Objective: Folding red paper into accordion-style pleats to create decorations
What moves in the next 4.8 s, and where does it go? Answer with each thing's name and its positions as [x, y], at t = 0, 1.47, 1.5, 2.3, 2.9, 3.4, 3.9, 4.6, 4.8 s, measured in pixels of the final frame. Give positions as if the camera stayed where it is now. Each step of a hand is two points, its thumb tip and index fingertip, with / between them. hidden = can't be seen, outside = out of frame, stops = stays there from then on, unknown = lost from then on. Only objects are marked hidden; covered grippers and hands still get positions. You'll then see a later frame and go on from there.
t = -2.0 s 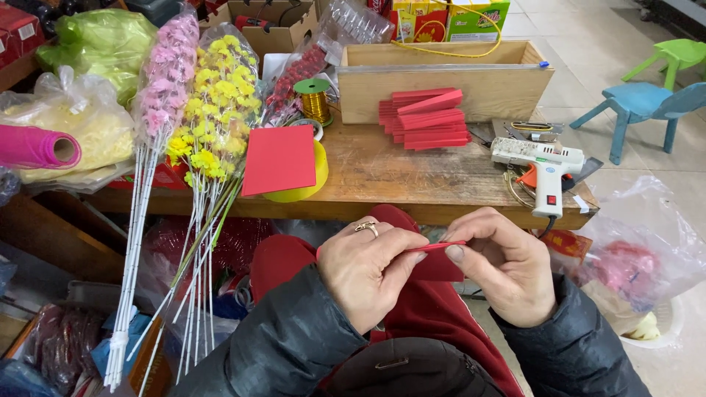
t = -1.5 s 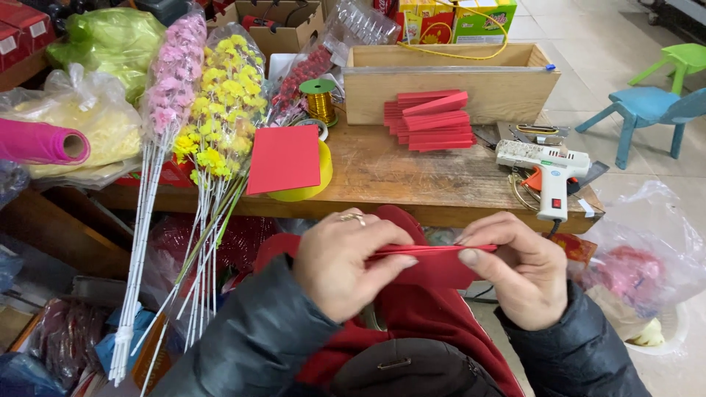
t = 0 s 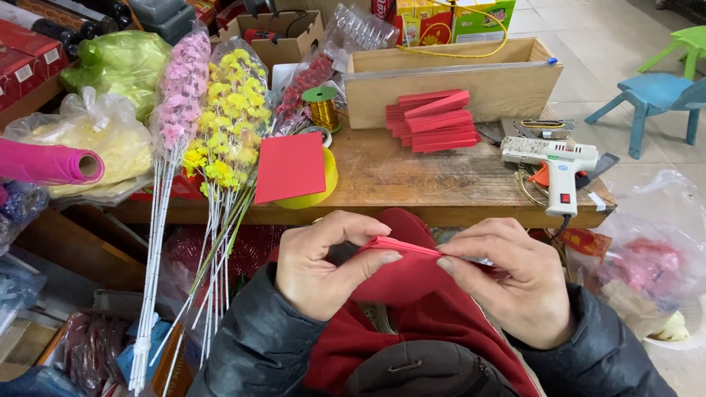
partly pleated red paper sheet: [403, 267] [417, 279] [417, 279] [399, 281] [387, 283] [410, 274] [416, 272] [382, 169] [372, 198]
left hand: [394, 255]/[384, 233] [425, 271]/[420, 248] [425, 272]/[421, 247] [415, 274]/[402, 273] [353, 219]/[354, 221] [356, 219]/[349, 206] [396, 254]/[394, 242] [398, 250]/[395, 231] [401, 256]/[397, 236]
right hand: [441, 263]/[443, 252] [437, 263]/[436, 260] [437, 262]/[438, 261] [413, 283]/[421, 288] [480, 288]/[484, 290] [460, 232]/[459, 226] [420, 223]/[418, 211] [426, 258]/[430, 232] [430, 265]/[430, 230]

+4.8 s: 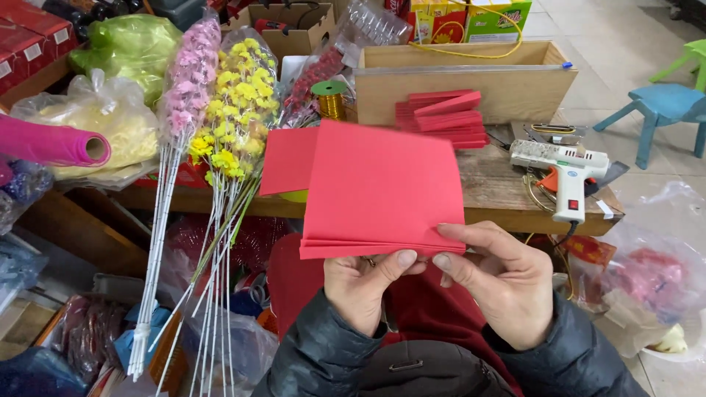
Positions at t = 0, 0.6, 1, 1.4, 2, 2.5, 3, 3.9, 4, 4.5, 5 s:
partly pleated red paper sheet: [383, 193] [375, 219] [382, 225] [393, 261] [395, 276] [402, 289] [398, 285] [393, 282] [395, 285] [417, 289] [419, 273]
left hand: [409, 254]/[406, 233] [414, 259]/[412, 240] [398, 279]/[346, 202] [378, 260]/[366, 234] [378, 243]/[367, 233] [406, 257]/[398, 247] [400, 251]/[394, 252] [364, 224]/[360, 228] [366, 224]/[361, 228] [361, 231]/[365, 229] [367, 241]/[365, 225]
right hand: [439, 264]/[440, 229] [442, 266]/[443, 247] [456, 246]/[459, 232] [460, 249]/[456, 241] [453, 259]/[451, 246] [415, 260]/[411, 254] [423, 257]/[417, 257] [466, 264]/[458, 264] [470, 261]/[463, 266] [485, 235]/[482, 234] [484, 219]/[481, 217]

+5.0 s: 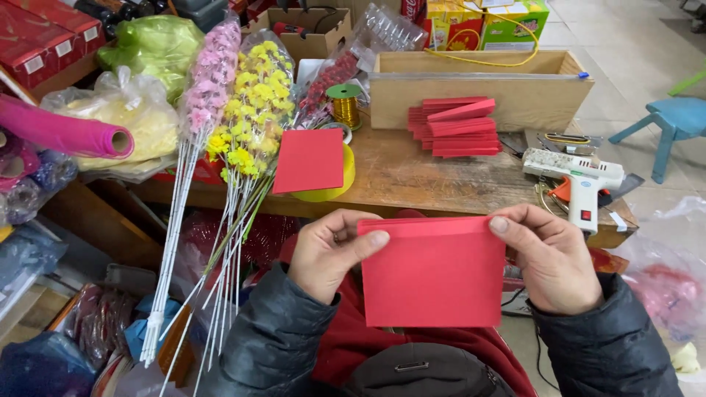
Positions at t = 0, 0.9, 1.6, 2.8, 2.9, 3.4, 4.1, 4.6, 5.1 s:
partly pleated red paper sheet: [431, 272] [456, 287] [433, 232] [388, 224] [390, 226] [395, 229] [409, 265] [414, 263] [403, 271]
left hand: [382, 239]/[380, 223] [400, 273]/[398, 275] [394, 226]/[390, 229] [415, 254]/[418, 247] [416, 253]/[419, 248] [396, 252]/[331, 189] [397, 249]/[390, 229] [390, 239]/[393, 226] [409, 251]/[412, 244]
right hand: [498, 223]/[495, 221] [476, 225]/[473, 228] [450, 201]/[456, 173] [446, 267]/[448, 246] [448, 265]/[449, 248] [468, 251]/[472, 240] [475, 261]/[475, 254] [478, 258]/[478, 250] [419, 259]/[418, 251]

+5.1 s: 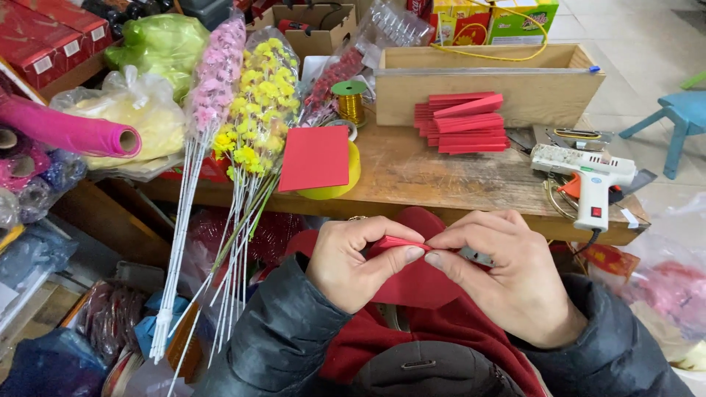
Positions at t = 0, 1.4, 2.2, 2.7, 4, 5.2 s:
partly pleated red paper sheet: [414, 270] [451, 274] [433, 285] [446, 296] [465, 221] [461, 287]
left hand: [420, 250]/[423, 243] [443, 272]/[436, 265] [398, 249]/[401, 224] [391, 250]/[386, 252] [429, 260]/[397, 220] [426, 254]/[421, 224]
right hand: [429, 259]/[429, 250] [467, 277]/[465, 272] [494, 259]/[492, 257] [500, 258]/[499, 256] [501, 236]/[491, 220] [504, 253]/[504, 227]

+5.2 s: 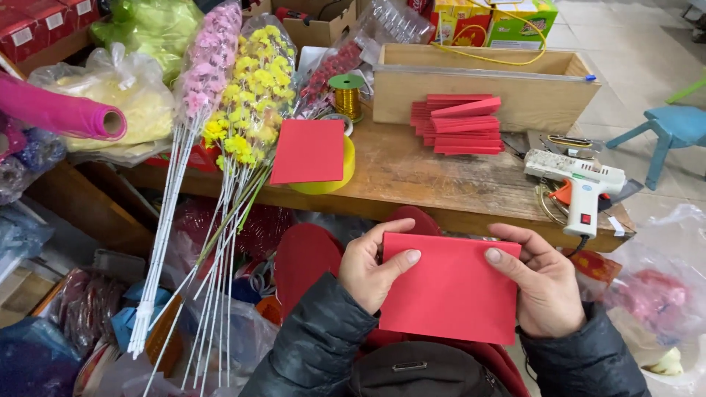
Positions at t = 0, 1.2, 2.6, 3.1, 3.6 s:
partly pleated red paper sheet: [449, 288] [469, 302] [476, 308] [481, 295] [481, 271]
left hand: [416, 253]/[412, 223] [455, 279]/[445, 245] [477, 262]/[479, 259] [464, 268]/[463, 263] [449, 269]/[444, 269]
right hand: [493, 255]/[495, 229] [479, 276]/[482, 254] [483, 259]/[477, 246] [517, 237]/[511, 237] [493, 274]/[485, 235]

